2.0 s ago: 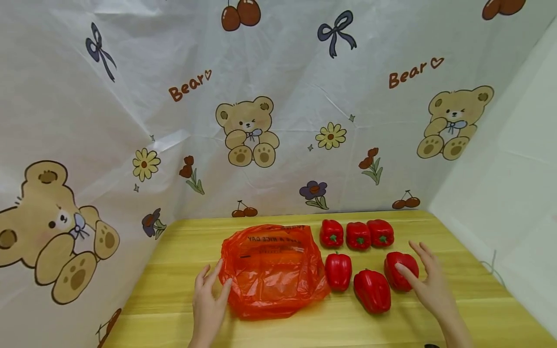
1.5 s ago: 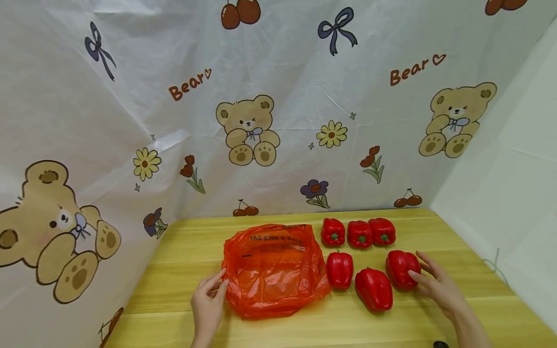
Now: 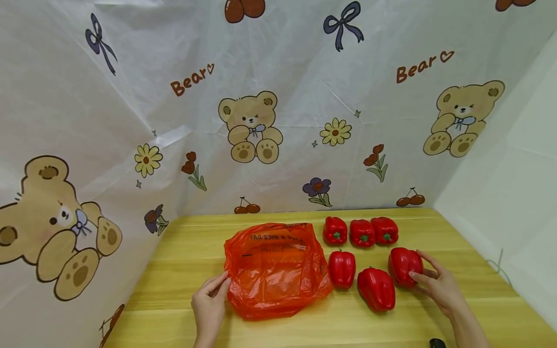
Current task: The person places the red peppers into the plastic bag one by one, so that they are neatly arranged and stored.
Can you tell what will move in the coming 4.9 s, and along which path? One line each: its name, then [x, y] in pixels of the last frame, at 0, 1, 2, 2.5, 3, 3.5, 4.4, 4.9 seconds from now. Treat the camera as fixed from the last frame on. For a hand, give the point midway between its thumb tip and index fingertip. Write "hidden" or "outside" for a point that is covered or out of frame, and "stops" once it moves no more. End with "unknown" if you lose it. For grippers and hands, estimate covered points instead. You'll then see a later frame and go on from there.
red bell pepper: [406, 267] [388, 241] [318, 236] [290, 245] [274, 253] [269, 257] [259, 254] [253, 252]
right hand: [417, 262] [402, 239] [329, 230] [300, 240] [282, 247] [276, 251] [269, 251] [265, 252]

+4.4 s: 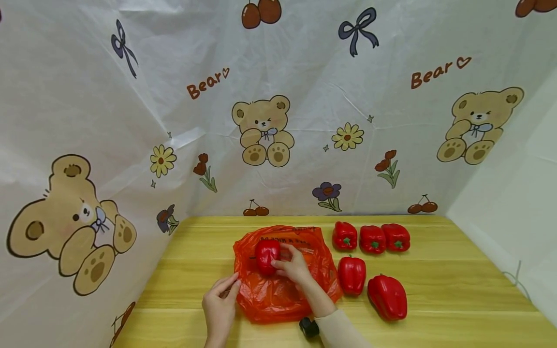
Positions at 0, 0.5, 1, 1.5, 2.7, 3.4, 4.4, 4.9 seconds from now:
right hand: [279, 254] [275, 255] [278, 256] [305, 268] [416, 279] [406, 287] [401, 291] [401, 291]

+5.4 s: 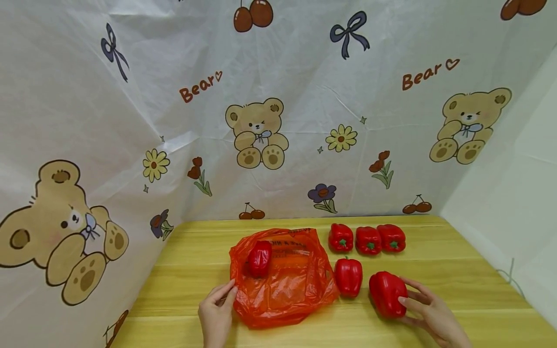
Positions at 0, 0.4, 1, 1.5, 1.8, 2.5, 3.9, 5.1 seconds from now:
red bell pepper: [388, 294] [389, 279] [357, 264] [329, 254] [314, 250] [287, 255] [281, 255] [280, 254]
right hand: [402, 288] [404, 274] [372, 257] [343, 248] [326, 245] [298, 250] [290, 249] [313, 256]

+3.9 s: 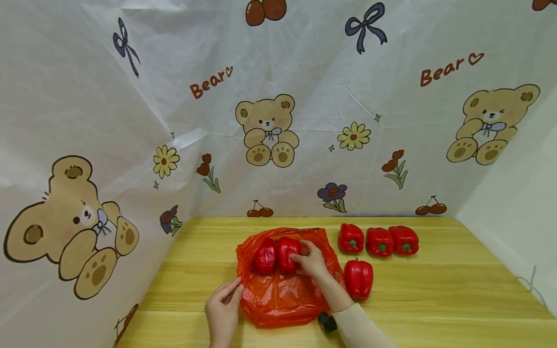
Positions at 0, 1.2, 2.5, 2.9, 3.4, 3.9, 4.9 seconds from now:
red bell pepper: [359, 278] [359, 278] [359, 278] [359, 282] [359, 280] [359, 281] [355, 255]
right hand: [299, 249] [322, 257] [375, 265] [372, 268] [370, 270] [370, 270] [368, 247]

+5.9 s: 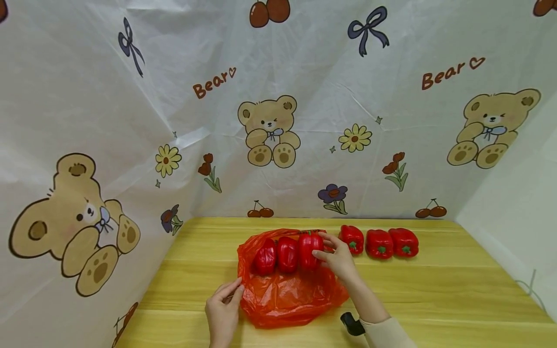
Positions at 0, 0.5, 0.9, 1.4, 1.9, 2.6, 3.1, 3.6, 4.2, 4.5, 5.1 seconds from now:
right hand: [320, 243] [321, 246] [319, 248] [318, 248] [320, 248] [353, 248] [414, 231] [425, 227] [418, 234] stops

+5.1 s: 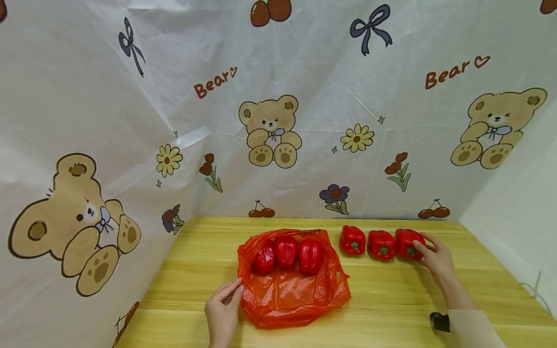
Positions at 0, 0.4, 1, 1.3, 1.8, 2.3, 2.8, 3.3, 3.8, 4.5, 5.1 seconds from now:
red bell pepper: [410, 244] [413, 242] [395, 241] [366, 244] [317, 258] [286, 276] [270, 285] [264, 287] stops
right hand: [424, 237] [428, 237] [410, 237] [381, 240] [331, 254] [294, 269] [277, 280] [270, 282] [267, 288] [278, 288] [358, 245]

